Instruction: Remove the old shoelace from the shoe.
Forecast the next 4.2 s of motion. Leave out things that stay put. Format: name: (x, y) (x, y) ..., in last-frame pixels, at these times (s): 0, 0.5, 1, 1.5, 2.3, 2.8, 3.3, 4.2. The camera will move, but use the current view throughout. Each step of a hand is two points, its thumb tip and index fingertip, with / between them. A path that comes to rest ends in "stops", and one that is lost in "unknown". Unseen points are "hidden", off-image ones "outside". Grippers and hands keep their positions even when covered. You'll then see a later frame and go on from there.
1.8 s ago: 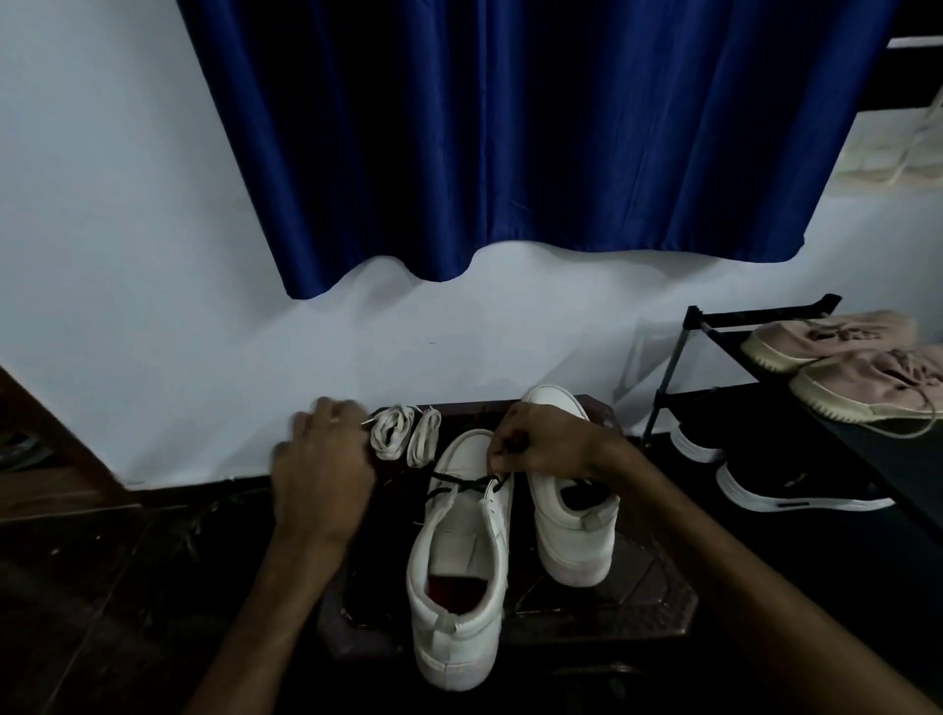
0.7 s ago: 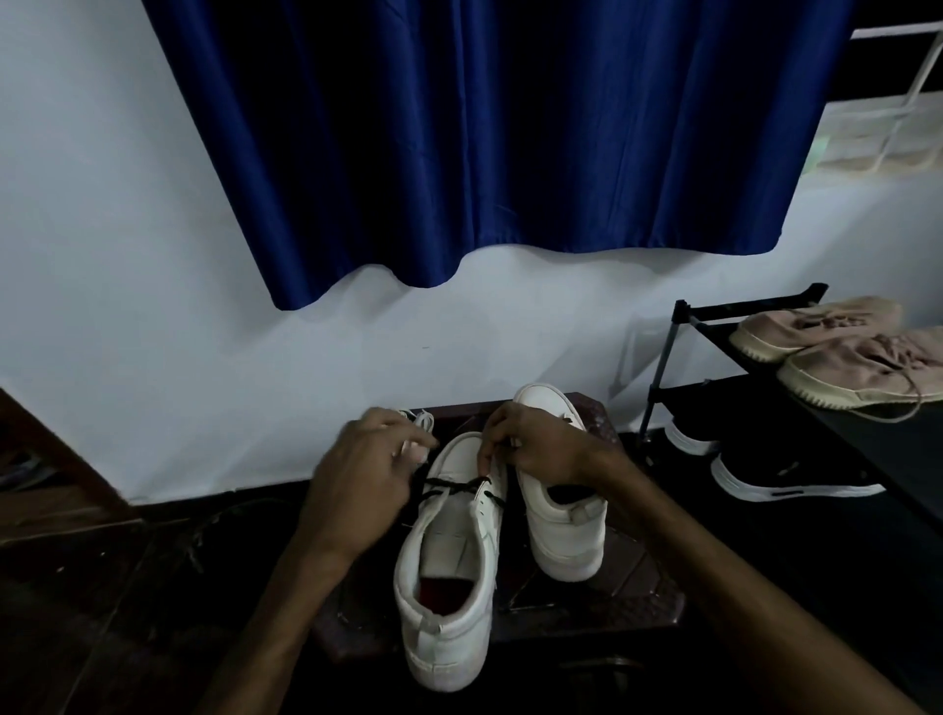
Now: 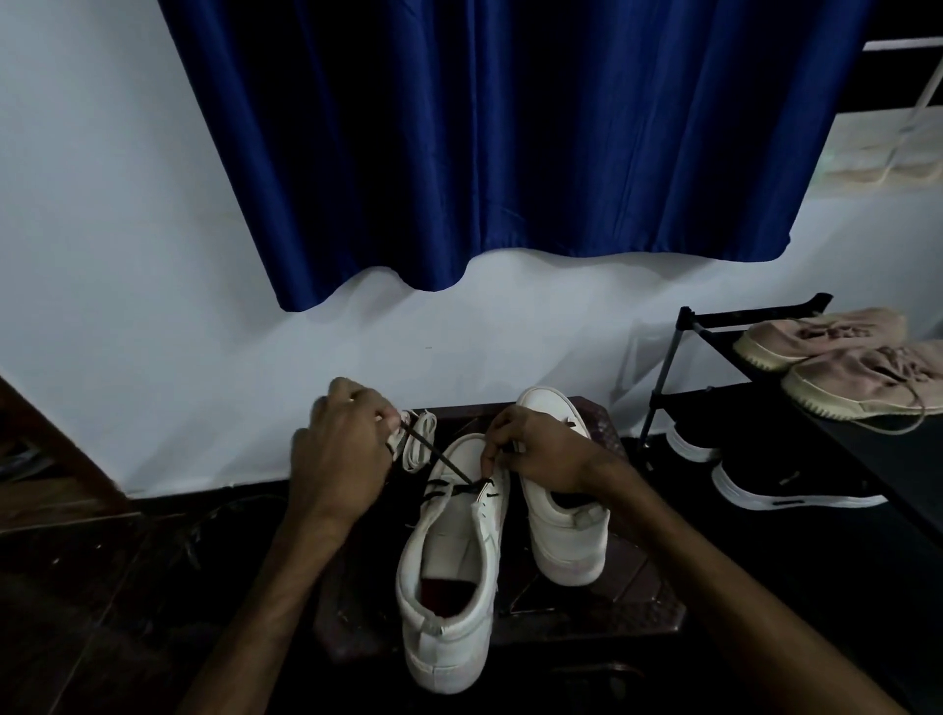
black shoelace: (451, 473) (445, 487) (436, 489) (451, 490) (452, 491) (462, 483) (434, 490) (452, 493)
left hand: (386, 421)/(395, 423) (415, 494)/(408, 499) (424, 525)/(422, 510) (431, 518)/(424, 516) (434, 524)/(427, 528) stops
right hand: (510, 458)/(484, 472) (500, 458)/(481, 472) (456, 488)/(454, 487) (504, 491)/(504, 486) (457, 472)/(458, 469) (529, 457)/(529, 454) (455, 495)/(454, 495) (474, 494)/(471, 493)

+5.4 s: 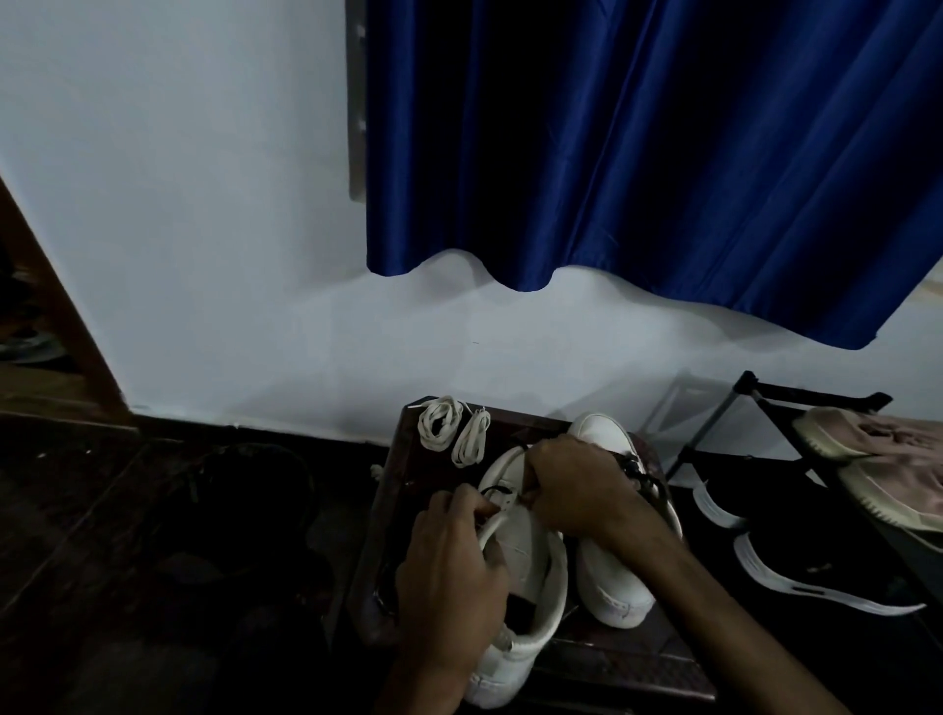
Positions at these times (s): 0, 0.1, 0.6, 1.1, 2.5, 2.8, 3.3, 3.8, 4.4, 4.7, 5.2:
black shoelace: (516, 492) (528, 493) (510, 485) (552, 480) (550, 486) (509, 480) (527, 488) (605, 466) (498, 394) (546, 491) (520, 477)
left hand: (500, 525)/(499, 508) (497, 528)/(499, 509) (499, 530)/(500, 500) (502, 527)/(501, 509) (506, 524)/(500, 511) (510, 526)/(499, 507) (503, 526)/(496, 505) (504, 522)/(498, 504) (506, 522)/(491, 488) (505, 521)/(502, 488) (507, 450)/(504, 438)
right hand: (528, 485)/(526, 475) (553, 481)/(550, 483) (525, 484)/(523, 473) (570, 468)/(573, 487) (574, 451)/(576, 455) (511, 494)/(522, 480) (542, 485)/(541, 473) (688, 435)/(690, 437) (459, 340)/(467, 340) (467, 482)/(460, 478) (522, 464)/(507, 446)

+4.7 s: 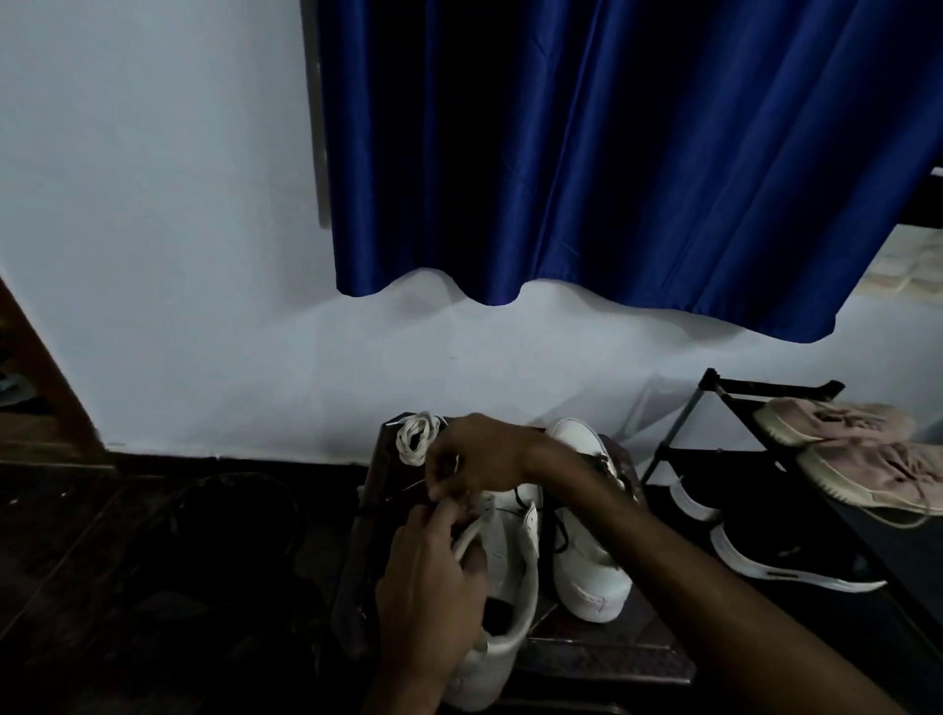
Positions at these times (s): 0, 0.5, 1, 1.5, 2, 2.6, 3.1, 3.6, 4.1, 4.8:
white sneaker (left foot): (497, 581) (488, 584) (491, 585) (486, 579) (481, 578) (476, 576) (477, 577) (479, 576) (496, 580) (513, 530)
black shoelace: (519, 495) (498, 484) (535, 478) (511, 487) (542, 496) (527, 491) (542, 501) (469, 403) (450, 511) (415, 521)
left hand: (480, 527)/(475, 496) (478, 459)/(474, 447) (525, 482)/(519, 475) (450, 437)/(460, 443) (535, 511)/(534, 502) (478, 425)/(471, 443) (517, 506)/(509, 509) (398, 347)/(410, 356) (477, 514)/(457, 504) (410, 480)/(423, 498)
right hand: (443, 492)/(435, 489) (494, 471)/(479, 455) (543, 485)/(536, 477) (553, 465)/(526, 465) (549, 488)/(529, 482) (546, 487)/(513, 476) (565, 481)/(517, 477) (561, 476)/(516, 473) (517, 494)/(540, 490) (564, 500)/(551, 466)

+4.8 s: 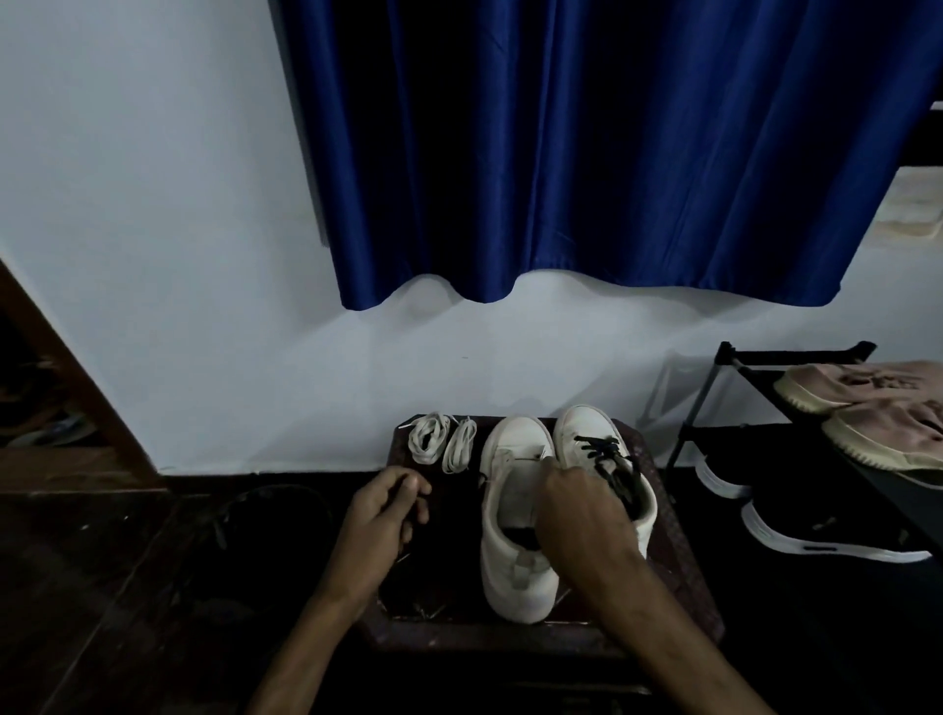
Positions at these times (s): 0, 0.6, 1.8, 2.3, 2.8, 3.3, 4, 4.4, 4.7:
black shoelace: (413, 516) (438, 474) (430, 531) (416, 595) stops
black shoelace: (607, 460) (607, 460) (607, 460) (610, 477) (642, 505) (632, 503) (649, 493) (628, 485) (621, 481)
left hand: (413, 479)/(427, 494) (429, 426)/(453, 436) (459, 562)/(421, 486) (578, 560)/(555, 476) (623, 529)/(633, 513) (611, 473)/(603, 500) (482, 359)/(479, 425) (576, 468)/(546, 450) (619, 510)/(590, 486)
right hand: (562, 486)/(550, 454) (460, 474)/(455, 472) (452, 494)/(440, 490) (613, 465)/(599, 455) (643, 510)/(617, 488) (629, 525)/(622, 518) (850, 312)/(844, 360) (679, 391)/(677, 404) (614, 509)/(610, 494)

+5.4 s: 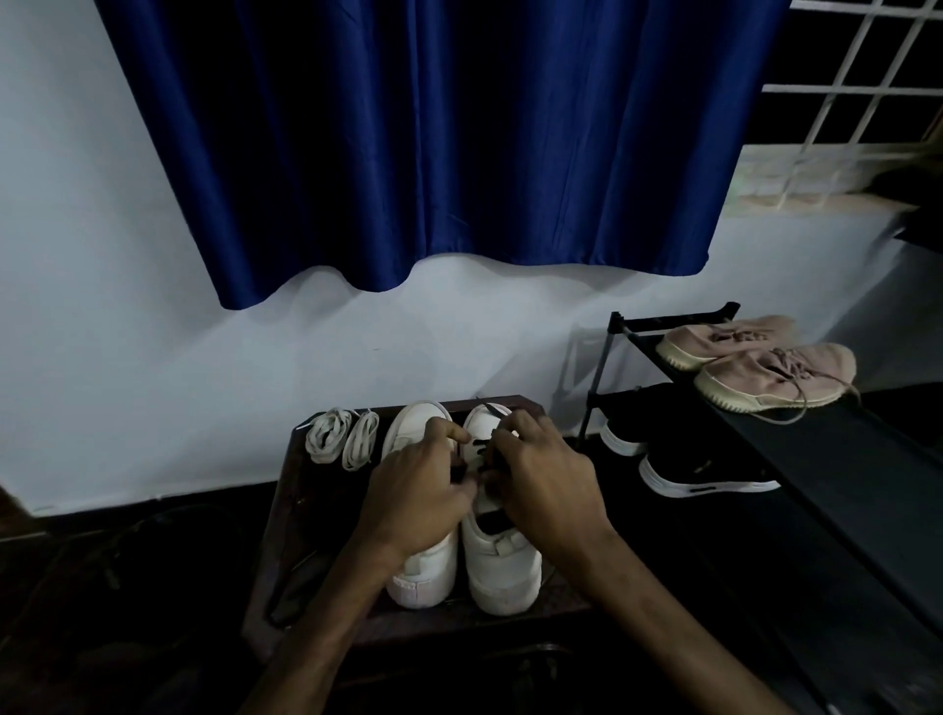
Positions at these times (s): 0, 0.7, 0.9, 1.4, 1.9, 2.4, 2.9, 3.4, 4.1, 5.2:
black shoelace: (486, 454) (476, 465) (480, 460) (486, 455) (487, 454) (498, 458) (491, 453) (515, 463) (504, 464) (501, 460)
left hand: (477, 466)/(466, 432) (497, 481)/(473, 453) (499, 481)/(482, 465) (501, 488)/(460, 465) (510, 491)/(463, 463) (504, 491)/(464, 479) (522, 503)/(501, 478) (538, 503)/(511, 450) stops
right hand: (489, 470)/(493, 446) (500, 487)/(502, 468) (508, 484)/(506, 475) (500, 487)/(499, 472) (499, 482)/(516, 484) (520, 490)/(520, 500) (506, 483)/(504, 484) (554, 473)/(547, 475) (527, 477)/(528, 481) (518, 467)/(510, 453)

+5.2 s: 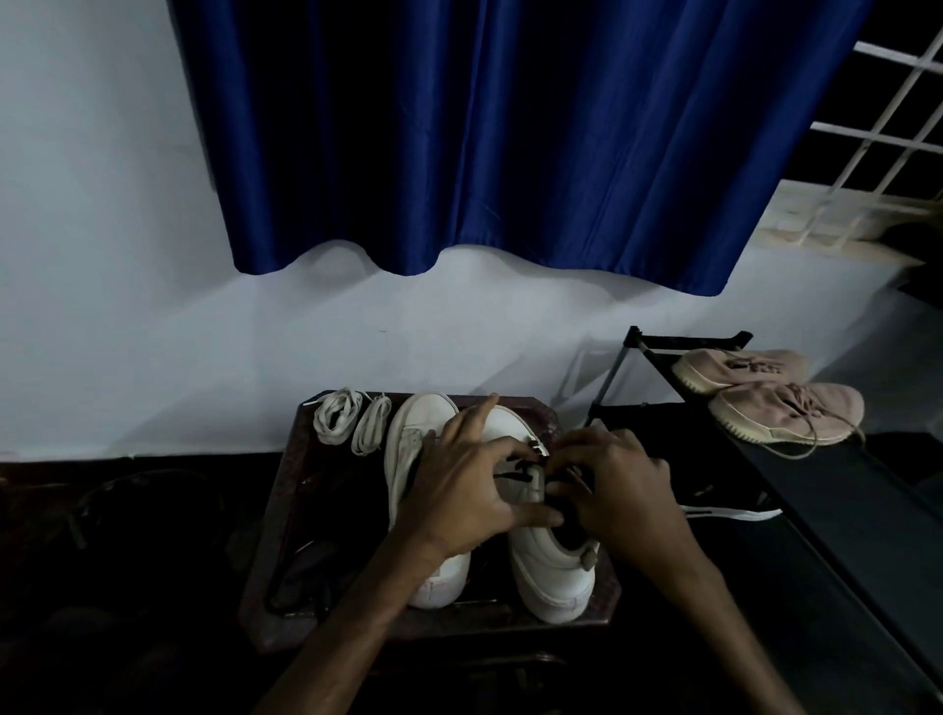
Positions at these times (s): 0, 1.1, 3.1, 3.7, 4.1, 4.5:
black shoelace: (533, 466) (555, 469) hidden (549, 455) (552, 468) (550, 468)
right hand: (547, 474)/(538, 458) (592, 484)/(590, 484) unknown

